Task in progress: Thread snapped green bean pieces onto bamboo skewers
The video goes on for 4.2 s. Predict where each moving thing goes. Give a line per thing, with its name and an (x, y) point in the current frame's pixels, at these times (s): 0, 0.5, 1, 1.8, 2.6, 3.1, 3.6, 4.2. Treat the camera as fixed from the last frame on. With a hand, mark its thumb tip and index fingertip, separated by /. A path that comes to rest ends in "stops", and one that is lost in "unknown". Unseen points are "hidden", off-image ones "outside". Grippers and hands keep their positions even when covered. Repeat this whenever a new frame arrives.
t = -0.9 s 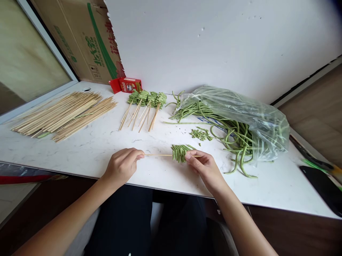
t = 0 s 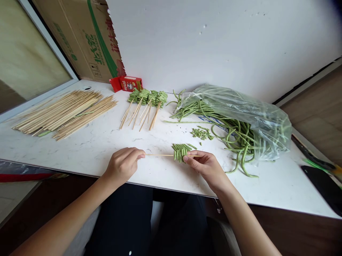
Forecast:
bamboo skewer with green bean pieces: (169, 155) (169, 155) (169, 147) stops
green bean piece: (183, 153) (183, 153) (181, 145) hidden hidden hidden hidden hidden
right hand: (185, 158)/(184, 156) (185, 158)/(183, 157) (196, 148)/(197, 144) (202, 143)/(197, 141) (200, 145)/(197, 146) stops

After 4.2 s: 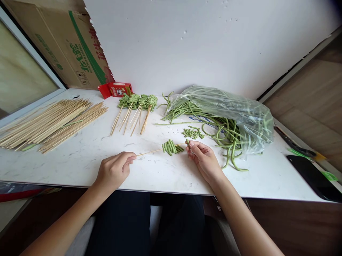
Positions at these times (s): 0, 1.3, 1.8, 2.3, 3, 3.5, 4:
bamboo skewer with green bean pieces: (160, 149) (161, 151) (161, 152) (160, 153) (160, 155) (161, 157) (162, 158)
green bean piece: (187, 143) (187, 145) (186, 146) (185, 147) (183, 149) (177, 155) (180, 154)
right hand: (190, 143)/(187, 146) (188, 144)/(186, 150) (187, 146)/(186, 151) (185, 147)/(184, 151) (182, 149)/(182, 155) (178, 152)/(179, 158) (182, 147)/(181, 148)

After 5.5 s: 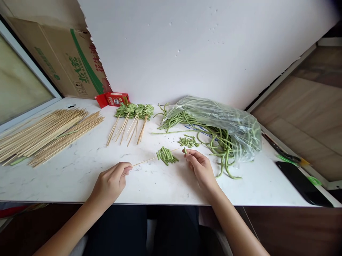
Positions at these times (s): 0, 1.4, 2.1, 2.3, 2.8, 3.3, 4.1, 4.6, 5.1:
bamboo skewer with green bean pieces: (156, 158) (157, 161) (156, 162) (157, 163) (158, 161) (156, 163) (157, 165) (159, 167) (149, 154)
green bean piece: (185, 151) (182, 152) (181, 154) (181, 155) (181, 153) (181, 155) (175, 162) (176, 164) hidden
right hand: (186, 153)/(183, 152) (183, 155)/(181, 156) (182, 156)/(180, 157) (181, 157)/(180, 157) (183, 155)/(181, 157) (182, 157)/(179, 160) (176, 162)/(175, 164) (175, 166)/(177, 170) (187, 161)/(185, 155)

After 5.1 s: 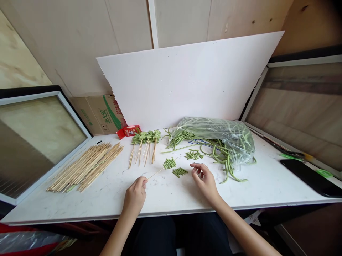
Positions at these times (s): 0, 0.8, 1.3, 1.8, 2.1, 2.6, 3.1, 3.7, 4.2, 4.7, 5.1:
bamboo skewer with green bean pieces: (162, 169) (164, 169) (166, 171) (167, 172) (167, 172) (167, 172) (167, 174) (167, 174) (167, 173) (168, 174) (164, 170)
green bean piece: hidden (181, 170) (183, 160) (183, 161) (183, 161) (182, 160) (183, 161) (182, 163) (182, 163) (180, 166) (176, 162)
right hand: (193, 169)/(191, 166) (184, 169)/(183, 170) (184, 161)/(184, 163) (184, 162)/(184, 162) (183, 162)/(184, 162) (183, 163)/(184, 161) (182, 164)/(185, 164) (182, 166)/(184, 164) (182, 163)/(184, 168) (181, 166)/(182, 168) (183, 161)/(182, 164)

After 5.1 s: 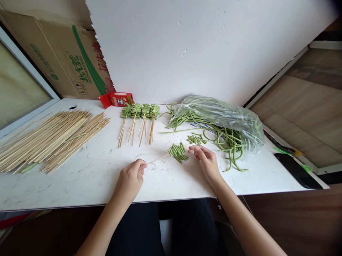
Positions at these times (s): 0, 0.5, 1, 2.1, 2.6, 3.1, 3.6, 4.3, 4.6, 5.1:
green bean piece: hidden (184, 154) (183, 156) (191, 145) stops
right hand: (193, 147)/(189, 150) (187, 156)/(183, 152) (183, 157)/(181, 154) (193, 146)/(189, 147) (192, 147)/(188, 147) (192, 147)/(189, 147) (192, 148)/(189, 147) (191, 149)/(190, 151) stops

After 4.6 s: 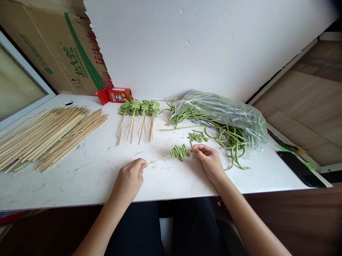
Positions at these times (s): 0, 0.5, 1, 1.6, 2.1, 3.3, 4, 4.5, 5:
left hand: (140, 165)/(145, 168) (141, 166)/(147, 168) (140, 167)/(146, 169) (139, 167)/(146, 170) (137, 168)/(146, 170) (146, 167)/(149, 172) (149, 166)/(149, 166) (148, 166)/(147, 171) (139, 171)/(146, 173)

